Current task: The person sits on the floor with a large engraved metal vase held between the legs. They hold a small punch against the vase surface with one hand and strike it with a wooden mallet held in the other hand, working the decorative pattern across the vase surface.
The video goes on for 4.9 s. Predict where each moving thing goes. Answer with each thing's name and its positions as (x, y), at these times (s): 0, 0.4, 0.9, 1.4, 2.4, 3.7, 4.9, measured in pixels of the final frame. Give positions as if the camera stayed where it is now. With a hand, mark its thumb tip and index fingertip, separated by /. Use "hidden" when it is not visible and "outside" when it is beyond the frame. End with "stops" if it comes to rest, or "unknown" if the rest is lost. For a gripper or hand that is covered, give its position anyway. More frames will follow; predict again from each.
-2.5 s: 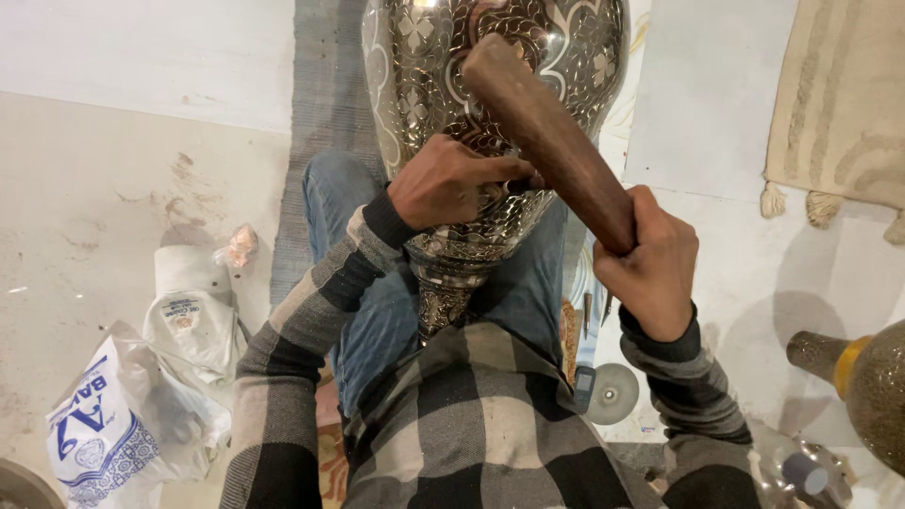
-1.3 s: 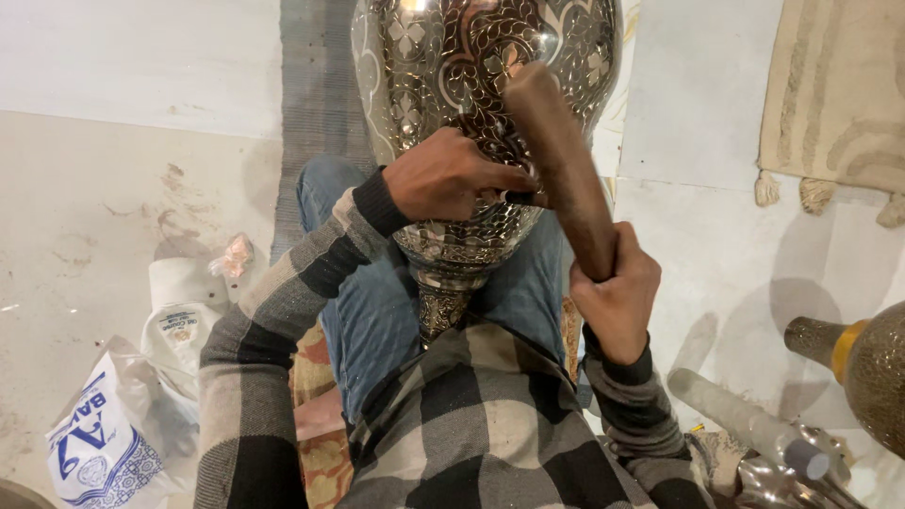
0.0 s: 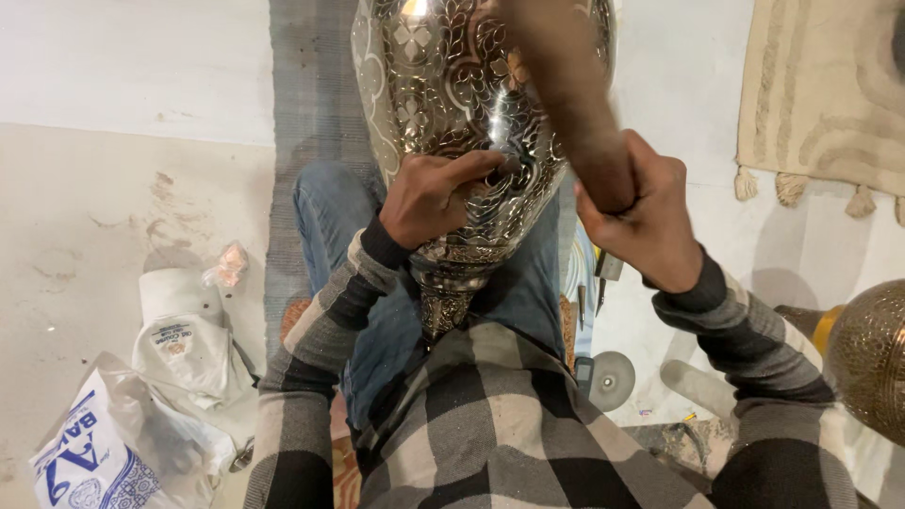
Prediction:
wooden mallet: (573, 96) (576, 104) (525, 145) (594, 143) (652, 189) (629, 114) (727, 146)
small metal punch: (495, 173) (502, 172) (494, 178) (513, 179) (514, 187) (488, 166) (502, 167)
left hand: (464, 184)/(496, 156) (476, 183)/(506, 154) (467, 174)/(509, 154) (465, 180)/(518, 158) (463, 176)/(519, 168) (449, 165)/(486, 149) (462, 166)/(503, 152)
right hand: (585, 191)/(600, 163) (583, 199)/(605, 178) (599, 219)/(607, 192) (589, 220)/(602, 200) (576, 226)/(591, 230) (569, 216)/(587, 199) (585, 192)/(608, 189)

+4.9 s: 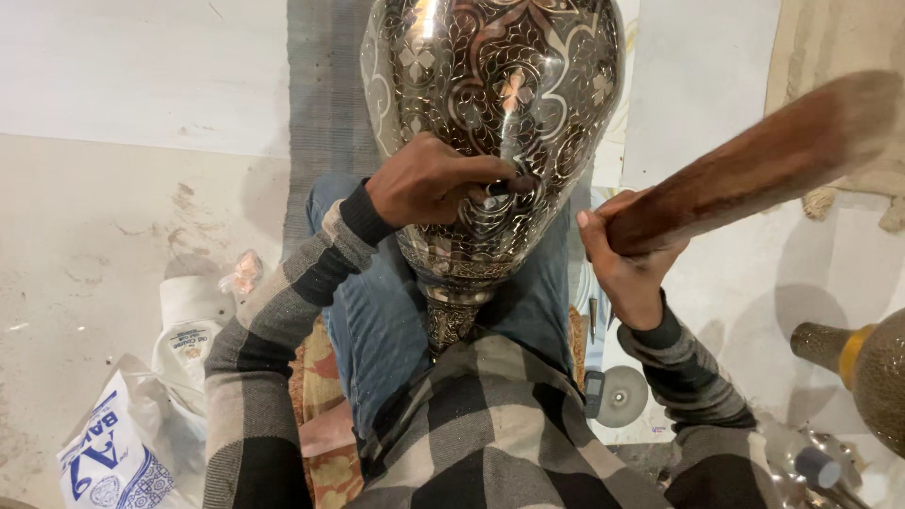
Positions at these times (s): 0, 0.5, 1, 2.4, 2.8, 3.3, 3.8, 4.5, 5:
wooden mallet: (742, 170) (664, 184) (583, 183) (605, 222) (593, 206) (644, 222) (626, 200) (680, 241) (717, 296)
small metal punch: (509, 185) (515, 191) (518, 195) (521, 209) (524, 192) (523, 192) (526, 193) stops
left hand: (470, 183)/(510, 170) (466, 176)/(522, 175) (471, 178)/(528, 177) (483, 177)/(542, 199) (467, 169)/(531, 174) (469, 164)/(530, 169) (478, 170)/(534, 173) stops
right hand: (593, 213)/(617, 211) (592, 215)/(609, 246) (589, 247)/(600, 243) (565, 259)/(582, 266) (541, 269)/(560, 259) (579, 248)/(593, 250) (574, 250)/(588, 249) (570, 244)/(591, 246) (583, 241)/(612, 249)

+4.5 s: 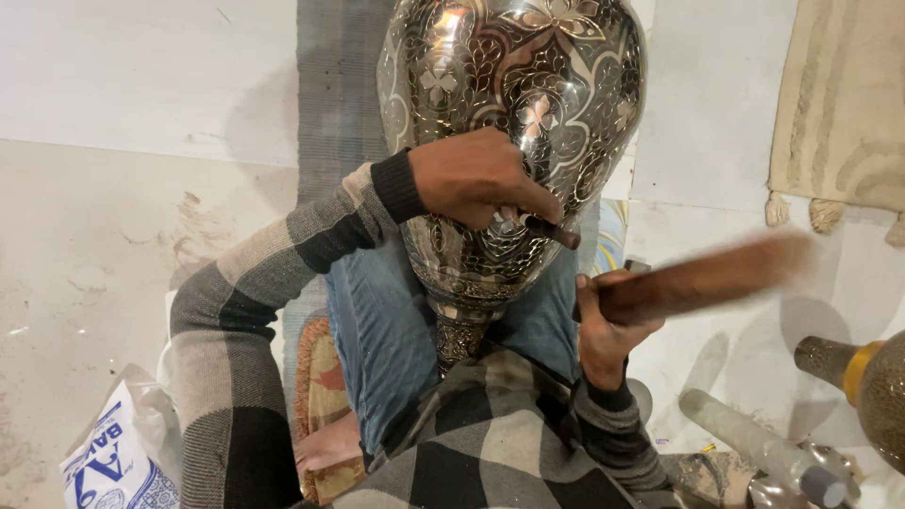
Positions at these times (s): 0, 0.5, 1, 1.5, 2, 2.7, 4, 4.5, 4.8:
wooden mallet: (700, 280) (737, 339) (640, 235) (607, 247) (698, 304) (644, 280) (755, 165) (672, 135) (591, 158)
small metal punch: (547, 230) (549, 233) (561, 217) (553, 226) (555, 229) (557, 234) (554, 179) (563, 178) (558, 189)
left hand: (505, 207)/(558, 213) (500, 203)/(557, 214) (517, 196)/(576, 199) (515, 210)/(564, 213) (509, 204)/(569, 215) (515, 197)/(571, 216) (522, 184)/(559, 160) (516, 185)/(568, 160) (517, 184)/(568, 162)
right hand: (589, 276)/(610, 279) (603, 275)/(632, 284) (564, 276)/(576, 280) (591, 279)/(608, 278) (593, 277)/(617, 282) (589, 275)/(611, 279) (675, 226)/(690, 210) (689, 221)/(712, 195) (679, 237)/(699, 207)

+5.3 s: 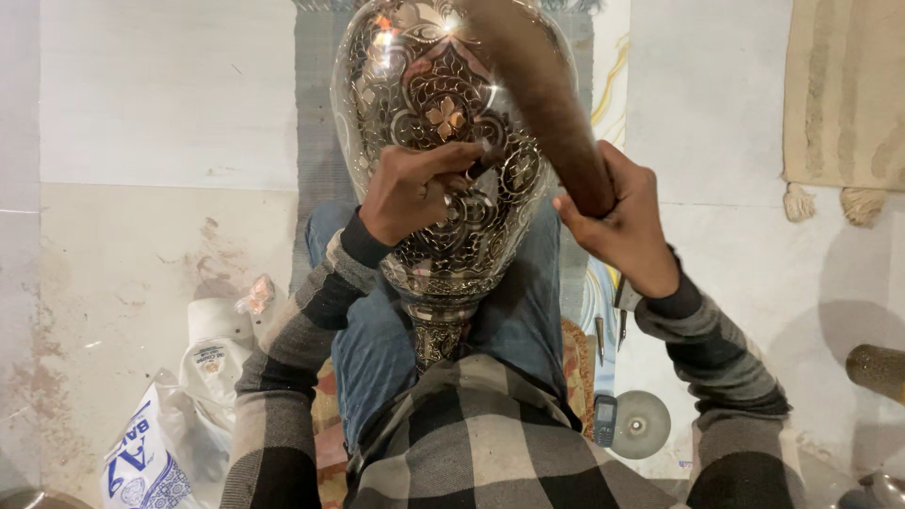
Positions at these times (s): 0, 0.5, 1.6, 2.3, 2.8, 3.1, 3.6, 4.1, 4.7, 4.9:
wooden mallet: (544, 106) (524, 126) (535, 126) (602, 160) (514, 136) (527, 86) (439, 115) (475, 68) (460, 103) (488, 87)
small metal punch: (477, 161) (485, 165) (493, 166) (412, 127) (458, 160) (457, 153) (456, 162) (463, 151) stops
left hand: (434, 173)/(480, 144) (443, 170)/(484, 141) (448, 178)/(494, 151) (430, 157)/(417, 114) (426, 168)/(447, 140) (432, 163)/(448, 132) (431, 169)/(451, 131) (436, 163)/(460, 137) stops
right hand: (561, 201)/(576, 179) (587, 210)/(594, 190) (571, 216)/(577, 206) (538, 249)/(553, 233) (557, 256)/(568, 207) (548, 193)/(563, 144) (561, 208)/(562, 152) (545, 194)/(554, 144) (560, 204)/(572, 164) (562, 203)/(577, 165)

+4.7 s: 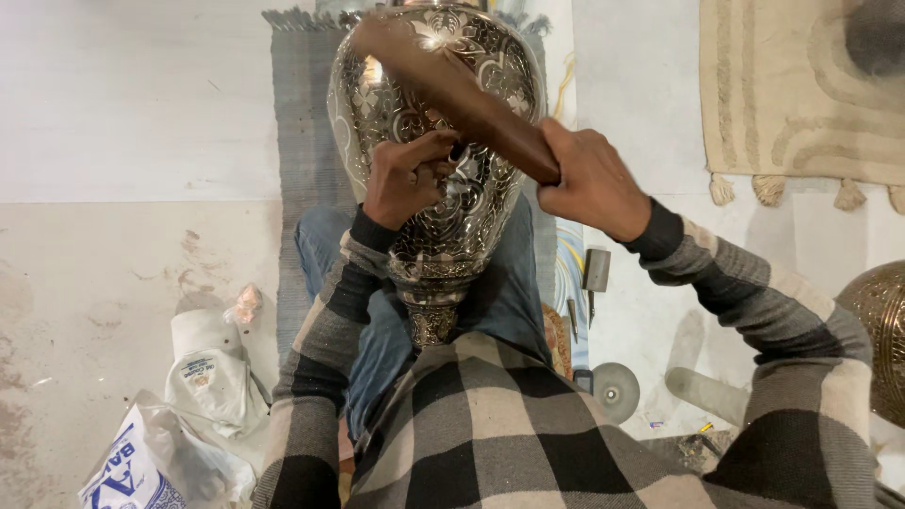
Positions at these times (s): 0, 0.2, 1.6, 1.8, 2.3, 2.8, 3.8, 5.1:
wooden mallet: (460, 99) (480, 87) (531, 79) (484, 87) (471, 106) (451, 120) (466, 74) (434, 131)
small metal punch: (457, 150) (457, 148) (463, 147) (463, 148) (459, 148) (441, 151) (448, 145) (394, 158)
left hand: (426, 158)/(455, 131) (430, 161)/(457, 133) (434, 154)/(462, 133) (429, 149)/(465, 134) (430, 153)/(459, 138) (417, 153)/(440, 120) (420, 158)/(449, 127) (386, 171)/(389, 146)
right hand: (543, 176)/(550, 144) (543, 176)/(553, 145) (547, 168)/(566, 147) (545, 185)/(554, 154) (542, 196)/(551, 165) (547, 191)/(543, 155) (521, 175)/(532, 146) (486, 213)/(491, 167)

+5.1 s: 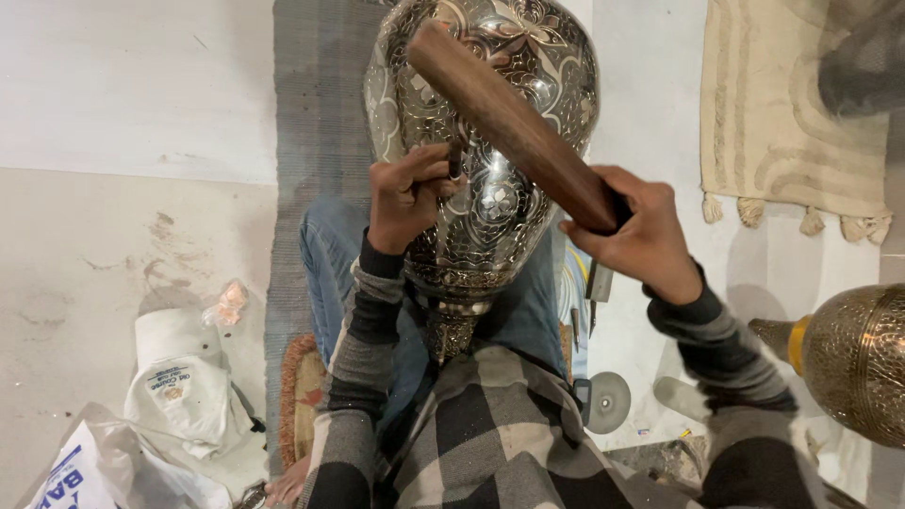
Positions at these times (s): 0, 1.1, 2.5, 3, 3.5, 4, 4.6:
wooden mallet: (516, 130) (453, 96) (470, 95) (453, 92) (461, 77) (486, 98) (519, 133)
small metal punch: (455, 156) (455, 158) (463, 152) (463, 153) (464, 152) (492, 162) (498, 164)
left hand: (441, 169)/(454, 141) (442, 174)/(451, 144) (451, 162)/(461, 138) (441, 164)/(458, 139) (444, 163)/(460, 139) (460, 164)/(482, 144) (465, 168)/(499, 140)
right hand: (566, 227)/(578, 177) (577, 182)/(567, 118) (578, 173)/(574, 127) (569, 174)/(571, 125) (567, 176)/(563, 123) (577, 197)/(575, 156) (596, 200)/(610, 176)

